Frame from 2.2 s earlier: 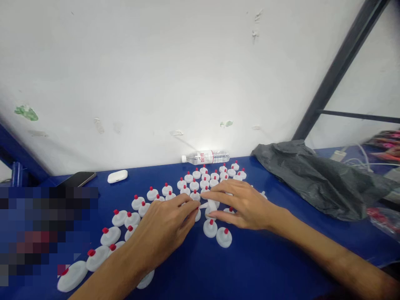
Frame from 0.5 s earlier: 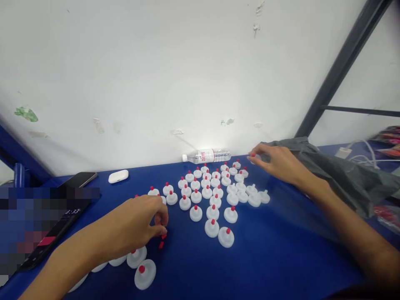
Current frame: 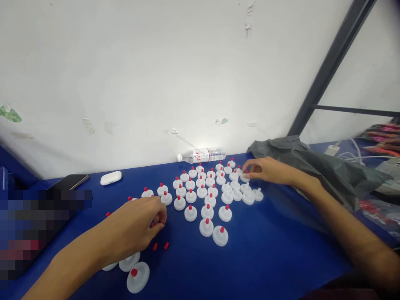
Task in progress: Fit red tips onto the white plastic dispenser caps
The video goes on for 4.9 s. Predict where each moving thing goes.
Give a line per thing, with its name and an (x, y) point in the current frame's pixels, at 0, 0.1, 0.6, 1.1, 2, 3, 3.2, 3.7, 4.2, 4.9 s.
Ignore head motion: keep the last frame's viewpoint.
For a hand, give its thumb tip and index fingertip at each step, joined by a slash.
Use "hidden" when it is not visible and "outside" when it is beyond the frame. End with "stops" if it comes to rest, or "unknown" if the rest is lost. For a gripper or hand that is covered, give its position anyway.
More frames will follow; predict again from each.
white dispenser cap: hidden hidden (240, 168) (209, 216) (204, 210) (210, 211) (211, 217) (206, 242) (204, 234) (252, 182)
left hand: (156, 221)/(161, 226) (160, 215)/(164, 220) (172, 202)/(183, 203) (184, 216)/(205, 212) (178, 218)/(195, 221) (201, 213)/(200, 232) (203, 221)/(200, 202) (212, 268)/(213, 243) (219, 262)/(220, 232) (172, 243)/(176, 243)
right hand: (244, 174)/(247, 173) (244, 172)/(246, 171) (242, 168)/(244, 171) (208, 233)/(210, 210) (211, 217)/(209, 222) (211, 224)/(205, 202) (211, 234)/(202, 207) (209, 240)/(202, 239) (212, 239)/(204, 244) (248, 180)/(251, 182)

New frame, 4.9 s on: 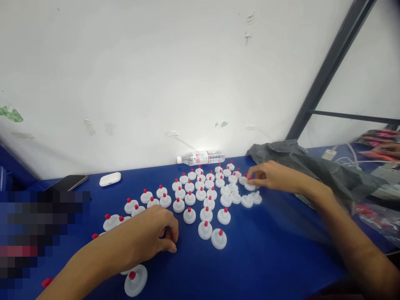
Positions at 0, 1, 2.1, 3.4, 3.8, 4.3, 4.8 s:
white dispenser cap: hidden (223, 193) (208, 220) (243, 203) hidden hidden hidden
white dispenser cap: hidden hidden hidden hidden (231, 185) (220, 226) (218, 228)
small red tip: hidden hidden hidden hidden (181, 200) (206, 221) hidden
left hand: (170, 245)/(174, 246) (184, 222)/(187, 226) (192, 217)/(193, 234) (155, 220)/(159, 227) (183, 202)/(187, 202) (203, 222)/(212, 221) (206, 226)/(215, 228)
right hand: (246, 182)/(250, 185) (225, 200)/(218, 187) (210, 231)/(199, 205) (242, 208)/(243, 203) (234, 187)/(235, 188) (214, 249)/(218, 221) (212, 255)/(216, 227)

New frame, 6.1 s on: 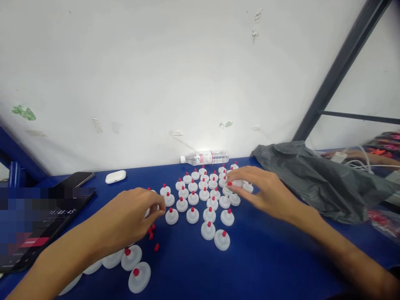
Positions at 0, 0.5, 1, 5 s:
white dispenser cap: (236, 182) (253, 199) (252, 199) hidden
small red tip: (229, 183) (256, 193) hidden hidden
left hand: (163, 211)/(162, 221) (149, 220)/(153, 227) (154, 211)/(157, 219) (143, 231)/(147, 230)
right hand: (231, 188)/(226, 184) (250, 198)/(252, 201) (241, 180)/(242, 181) (214, 210)/(207, 203)

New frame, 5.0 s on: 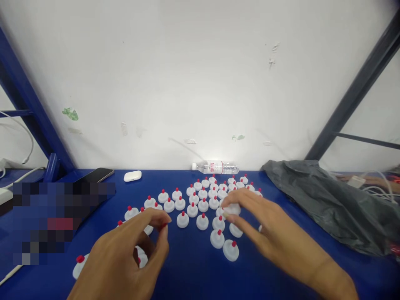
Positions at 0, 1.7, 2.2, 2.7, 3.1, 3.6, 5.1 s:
white dispenser cap: (232, 209) hidden (217, 243) (247, 216) stops
white dispenser cap: hidden hidden hidden (233, 214) (233, 214) (235, 204) (215, 260)
small red tip: (164, 225) hidden (201, 246) (221, 231) (235, 220) (252, 208) (252, 208)
small red tip: hidden (162, 233) (162, 233) (161, 233) hidden hidden (194, 269)

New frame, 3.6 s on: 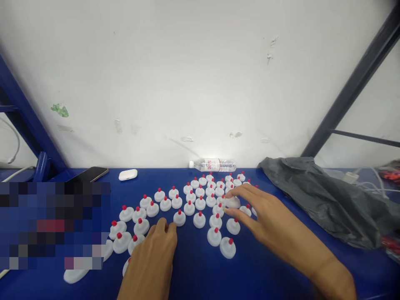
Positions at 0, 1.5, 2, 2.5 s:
white dispenser cap: (231, 203) (211, 260) (215, 218) (236, 211)
small red tip: hidden (189, 270) (203, 215) hidden
left hand: (150, 250)/(172, 233) (185, 284)/(202, 227) (183, 226)/(180, 207) unknown
right hand: (228, 206)/(225, 200) (212, 287)/(225, 275) (225, 237)/(199, 229) (237, 219)/(226, 208)

